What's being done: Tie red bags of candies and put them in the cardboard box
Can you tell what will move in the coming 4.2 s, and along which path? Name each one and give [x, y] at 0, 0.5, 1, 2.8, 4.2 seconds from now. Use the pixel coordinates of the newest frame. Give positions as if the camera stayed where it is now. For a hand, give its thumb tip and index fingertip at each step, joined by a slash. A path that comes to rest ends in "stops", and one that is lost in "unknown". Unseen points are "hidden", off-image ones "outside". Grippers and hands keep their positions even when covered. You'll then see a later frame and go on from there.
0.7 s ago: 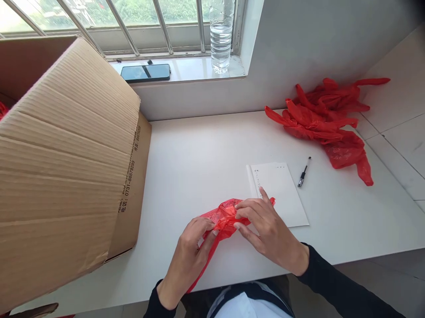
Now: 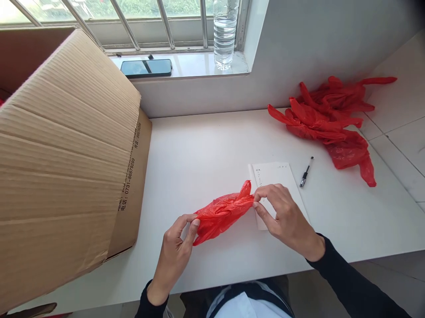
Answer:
red plastic bag of candies: [221, 215] [224, 213] [223, 216] [233, 287] [240, 265]
left hand: [198, 222]/[203, 216] [206, 223]/[214, 215] [198, 223]/[205, 215] [180, 311]/[193, 316] [223, 279]/[226, 272]

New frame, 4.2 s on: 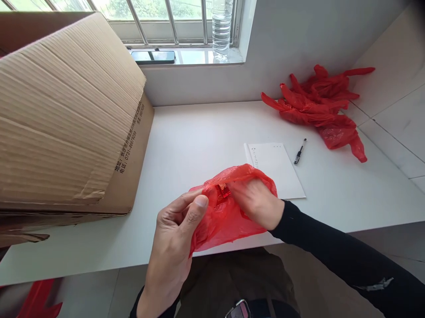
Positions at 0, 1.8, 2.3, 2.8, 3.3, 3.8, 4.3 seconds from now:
red plastic bag of candies: [228, 208] [242, 206] [242, 198] [240, 190] [238, 200] [239, 202] [243, 200]
left hand: [208, 198]/[212, 199] [215, 197]/[214, 191] [218, 192]/[219, 184] [204, 191]/[206, 181] [207, 195]/[210, 187] [207, 197]/[211, 190] [211, 197]/[214, 188]
right hand: [234, 191]/[222, 193] [250, 189]/[232, 181] [254, 176]/[238, 173] unknown

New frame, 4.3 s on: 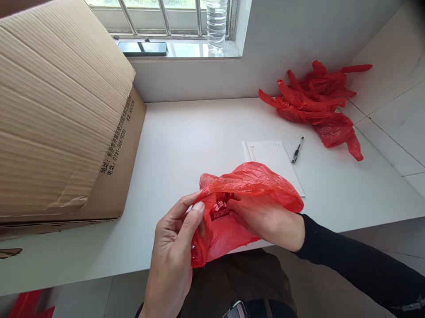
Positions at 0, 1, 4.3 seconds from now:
red plastic bag of candies: [239, 205] [234, 205] [274, 200]
left hand: [204, 204]/[208, 194] [200, 202]/[205, 198] [221, 155]/[216, 166]
right hand: [236, 205]/[222, 209] [247, 187]/[224, 178] [323, 172]/[322, 149]

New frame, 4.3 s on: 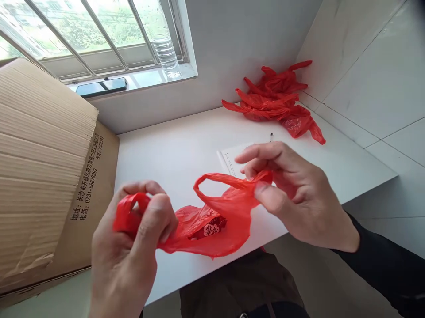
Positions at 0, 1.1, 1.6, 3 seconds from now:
red plastic bag of candies: [209, 225] [168, 253] [164, 264] [193, 224]
left hand: [160, 194]/[161, 203] [189, 228]/[188, 253] [183, 248]/[168, 278] [168, 230]/[164, 201]
right hand: [255, 185]/[240, 170] [179, 249]/[128, 254] [169, 233]/[127, 234] [206, 186]/[209, 196]

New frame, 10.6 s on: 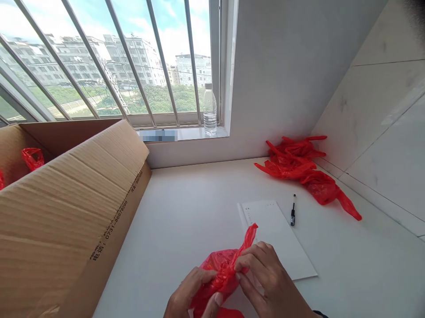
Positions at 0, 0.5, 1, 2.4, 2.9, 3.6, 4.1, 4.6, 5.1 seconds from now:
red plastic bag of candies: [221, 274] [219, 274] [218, 280] outside outside outside [214, 308] [210, 311] [211, 313]
right hand: [245, 272]/[238, 276] [256, 272]/[250, 270] [250, 268]/[248, 269] outside [330, 267]/[341, 260] outside [231, 316]/[212, 308] [240, 314]/[212, 304] [235, 312]/[214, 313]

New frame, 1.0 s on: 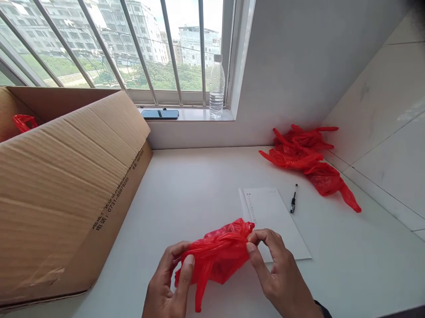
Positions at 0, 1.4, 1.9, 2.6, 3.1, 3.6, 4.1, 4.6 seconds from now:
red plastic bag of candies: [216, 254] [221, 297] [213, 301] [209, 300] [212, 278] [208, 280] [210, 282] [214, 278]
right hand: [249, 246]/[246, 246] outside [344, 246]/[357, 240] [246, 309]/outside [227, 285]/[209, 278] [236, 284]/[210, 275] [233, 282]/[212, 283] [222, 276]/[205, 274]

